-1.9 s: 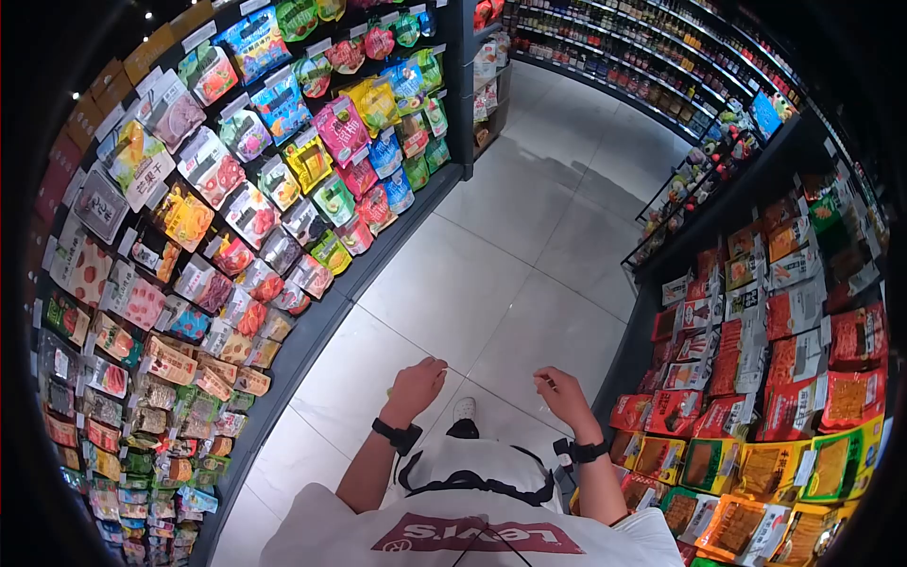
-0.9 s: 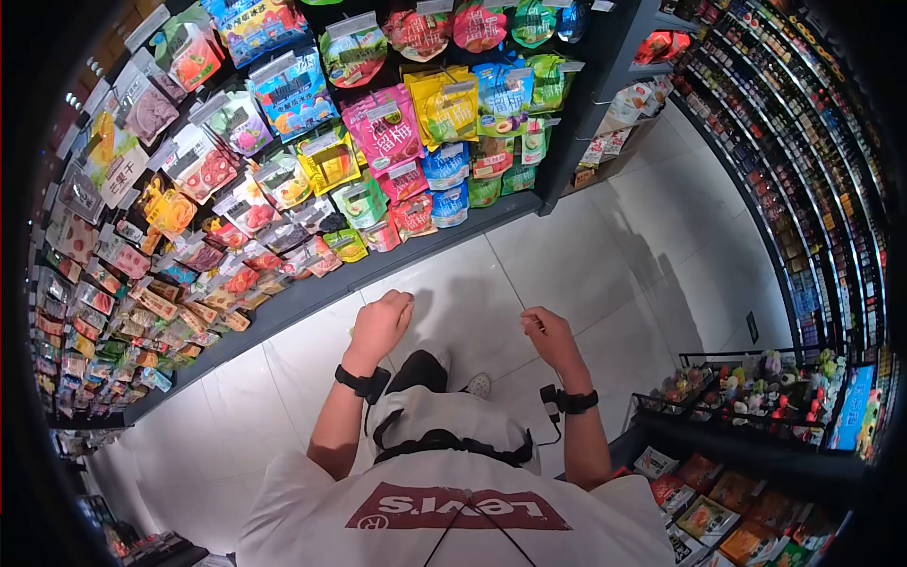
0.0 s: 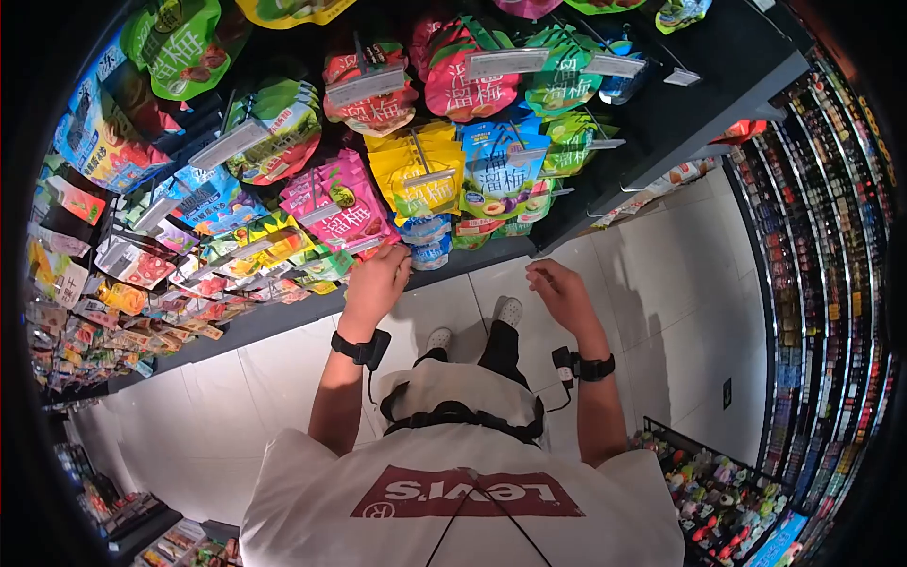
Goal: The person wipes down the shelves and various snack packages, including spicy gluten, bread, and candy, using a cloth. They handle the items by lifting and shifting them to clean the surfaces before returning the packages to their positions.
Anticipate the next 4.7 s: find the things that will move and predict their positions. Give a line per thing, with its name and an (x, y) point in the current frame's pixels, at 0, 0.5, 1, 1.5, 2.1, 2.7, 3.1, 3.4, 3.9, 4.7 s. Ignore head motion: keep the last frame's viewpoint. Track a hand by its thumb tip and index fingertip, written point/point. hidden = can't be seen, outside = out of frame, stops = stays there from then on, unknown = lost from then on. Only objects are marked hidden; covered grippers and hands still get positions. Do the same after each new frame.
yellow-green cloth: (326, 328) (341, 257) (363, 181) (341, 165) (339, 166) (418, 141) (457, 148) (443, 142) (444, 134) (540, 118)
left hand: (408, 263)/(407, 256) (406, 196)/(398, 202) (352, 128)/(331, 128) (337, 117)/(329, 121) (330, 111)/(323, 115) (429, 101)/(410, 91) (446, 98)/(438, 92) (436, 91)/(421, 86) (431, 90)/(418, 77) (533, 94)/(515, 75)
right hand: (530, 275)/(529, 270) (559, 190)/(556, 188) (493, 140)/(488, 133) (407, 99)/(414, 79) (403, 91)/(409, 63) (514, 91)/(522, 79) (506, 82)/(520, 63) (504, 84)/(517, 71) (526, 95)/(537, 85) (598, 87)/(601, 78)

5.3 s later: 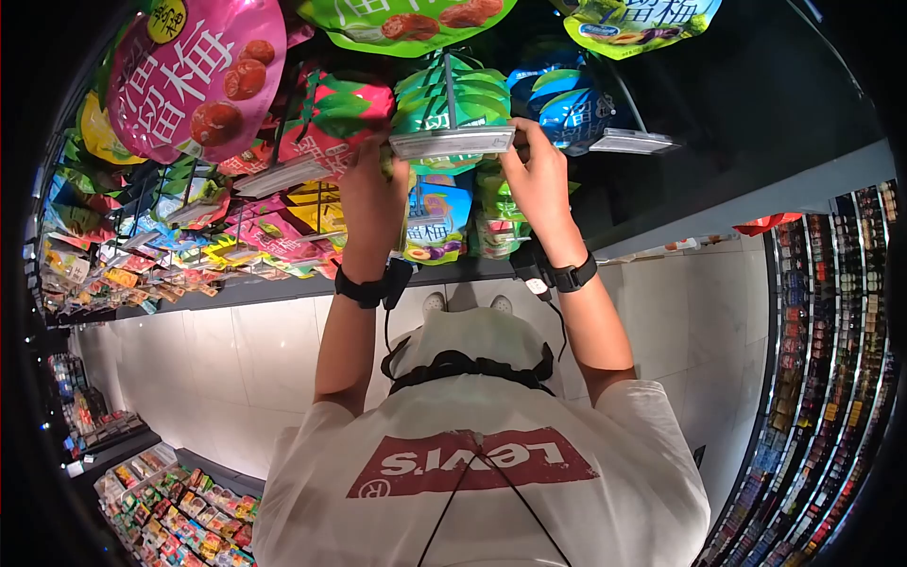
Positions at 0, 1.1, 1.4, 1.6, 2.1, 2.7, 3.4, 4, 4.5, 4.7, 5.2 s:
yellow-green cloth: (405, 184) (548, 181) (548, 175) (512, 205) (288, 292) (199, 289) (191, 266) (184, 267) (177, 272) (174, 278) (161, 275)
left hand: (394, 159)/(386, 136) (556, 155)/(543, 118) (556, 167)/(546, 126) (513, 187)/(504, 155) (275, 262)/(270, 254) (179, 255)/(166, 240) (181, 235)/(172, 221) (177, 234)/(172, 219) (172, 251)/(167, 236) (164, 261)/(160, 252) (151, 246)/(150, 240)
right hand: (497, 140)/(508, 124) (603, 139)/(625, 127) (594, 153)/(627, 147) (594, 156)/(634, 145) (570, 192)/(600, 174) (241, 242)/(243, 221) (216, 201)/(219, 184) (222, 200)/(220, 186) (228, 207)/(238, 201) (223, 225)/(229, 219) (182, 244)/(188, 237)

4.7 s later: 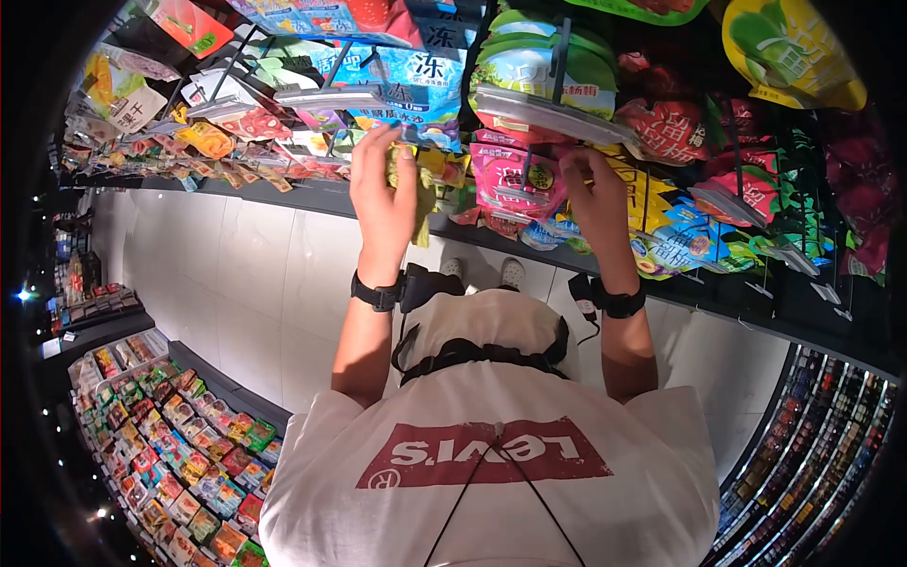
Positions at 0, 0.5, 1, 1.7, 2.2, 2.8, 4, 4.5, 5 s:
yellow-green cloth: (419, 187) (347, 163) (347, 160) (310, 170) (278, 150) (269, 149) (205, 150) (211, 146) (179, 165)
left hand: (406, 150)/(398, 129) (344, 108)/(341, 98) (344, 99)/(341, 95) (300, 136)/(294, 131) (281, 116)/(269, 93) (267, 106)/(267, 96) (207, 130)/(200, 117) (208, 115)/(208, 110) (177, 146)/(173, 144)
right hand: (563, 162)/(565, 157) (440, 138)/(456, 132) (440, 120)/(457, 120) (450, 159)/(458, 160) (323, 133)/(339, 114) (312, 107)/(338, 88) (258, 119)/(275, 106) (258, 114)/(274, 113) (235, 146)/(243, 144)

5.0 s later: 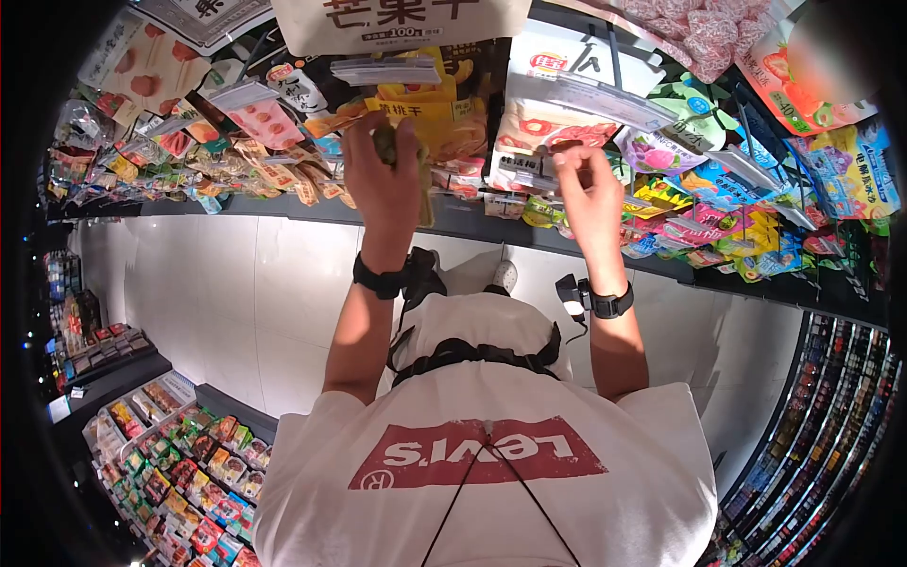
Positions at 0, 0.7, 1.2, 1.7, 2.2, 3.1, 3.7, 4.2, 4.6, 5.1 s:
yellow-green cloth: (408, 159) (371, 144) (328, 161) (291, 139) (292, 129) (212, 163) (185, 158) (192, 153) (174, 160) (153, 165)
left hand: (409, 123)/(384, 118) (382, 100)/(362, 76) (319, 129)/(304, 119) (283, 98)/(281, 86) (285, 82)/(287, 81) (210, 139)/(206, 136) (178, 126)/(176, 116) (189, 126)/(183, 118) (174, 142)/(166, 138) (151, 147)/(146, 141)
right hand: (557, 159)/(564, 158) (456, 122)/(480, 118) (442, 152)/(456, 142) (330, 130)/(363, 85) (336, 111)/(368, 84) (284, 146)/(290, 136) (208, 130)/(221, 122) (217, 105)/(229, 105) (215, 117)/(225, 113) (174, 154)/(181, 143)

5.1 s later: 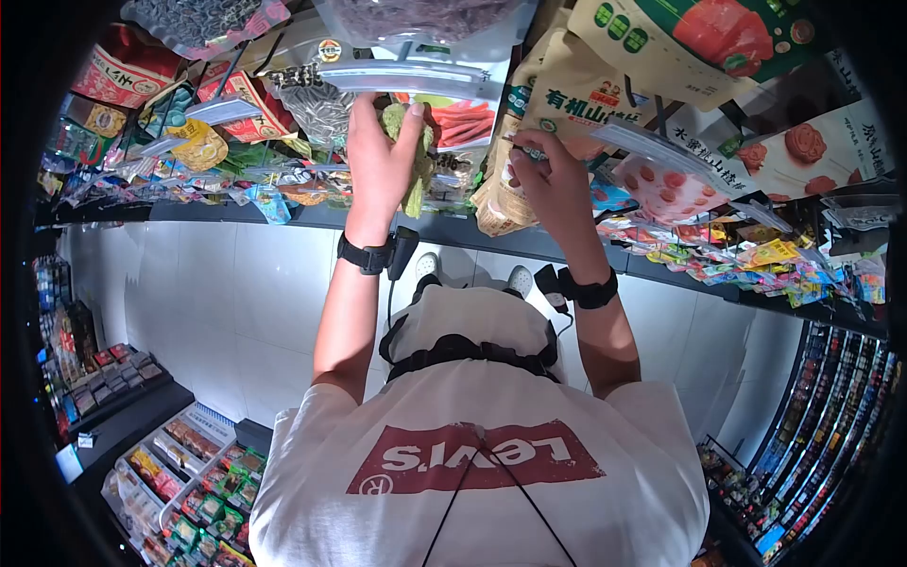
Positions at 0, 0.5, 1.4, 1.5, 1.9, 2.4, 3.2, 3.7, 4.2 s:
yellow-green cloth: (414, 149) (394, 149) (321, 175) (302, 177) (283, 172) (291, 165) (249, 174) (233, 176) (233, 181)
left hand: (416, 108)/(385, 89) (410, 102)/(395, 89) (317, 139)/(298, 128) (296, 138)/(279, 127) (295, 128)/(292, 107) (305, 117)/(293, 102) (239, 144)/(231, 137) (228, 131)/(223, 128) (228, 133)/(228, 128)
right hand: (512, 156)/(517, 140) (472, 119)/(492, 107) (449, 147)/(483, 106) (420, 154)/(447, 116) (336, 124)/(367, 100) (335, 115)/(365, 98) (322, 155)/(344, 119) (261, 129)/(277, 113) (278, 122)/(289, 117)

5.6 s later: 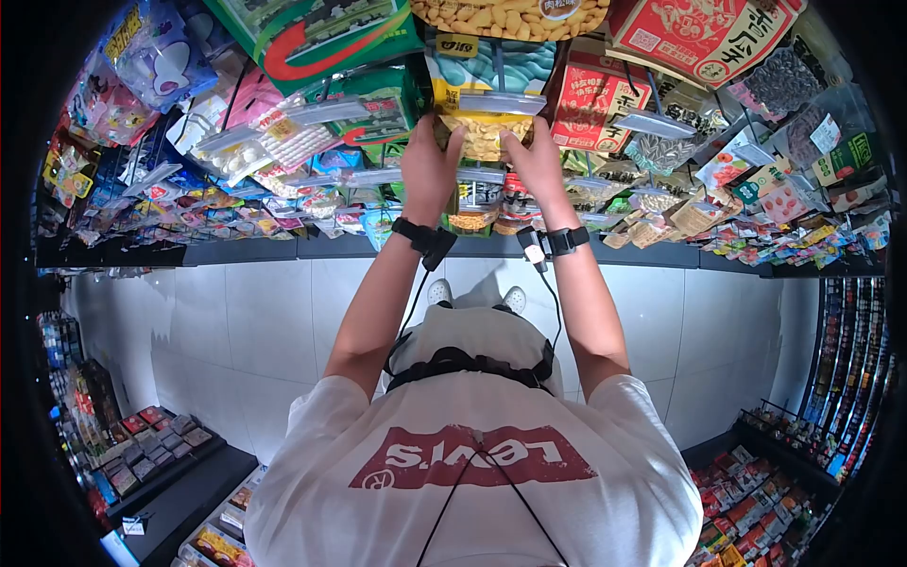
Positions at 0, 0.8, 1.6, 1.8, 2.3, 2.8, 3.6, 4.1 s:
yellow-green cloth: (448, 163) (364, 212) (340, 182) (331, 179) (264, 198) (268, 191) stops
left hand: (463, 129)/(433, 114) (358, 170)/(341, 165) (347, 130)/(333, 129) (336, 137)/(323, 132) (253, 156)/(244, 152) (263, 151)/(262, 149) (271, 149)/(267, 146) (269, 156)/(263, 149)
right hand: (503, 131)/(515, 124) (465, 163)/(474, 142) (404, 122)/(420, 116) (407, 123)/(423, 114) (312, 168)/(328, 141) (308, 152)/(329, 122) (316, 148)/(336, 130) (313, 157)/(339, 135)

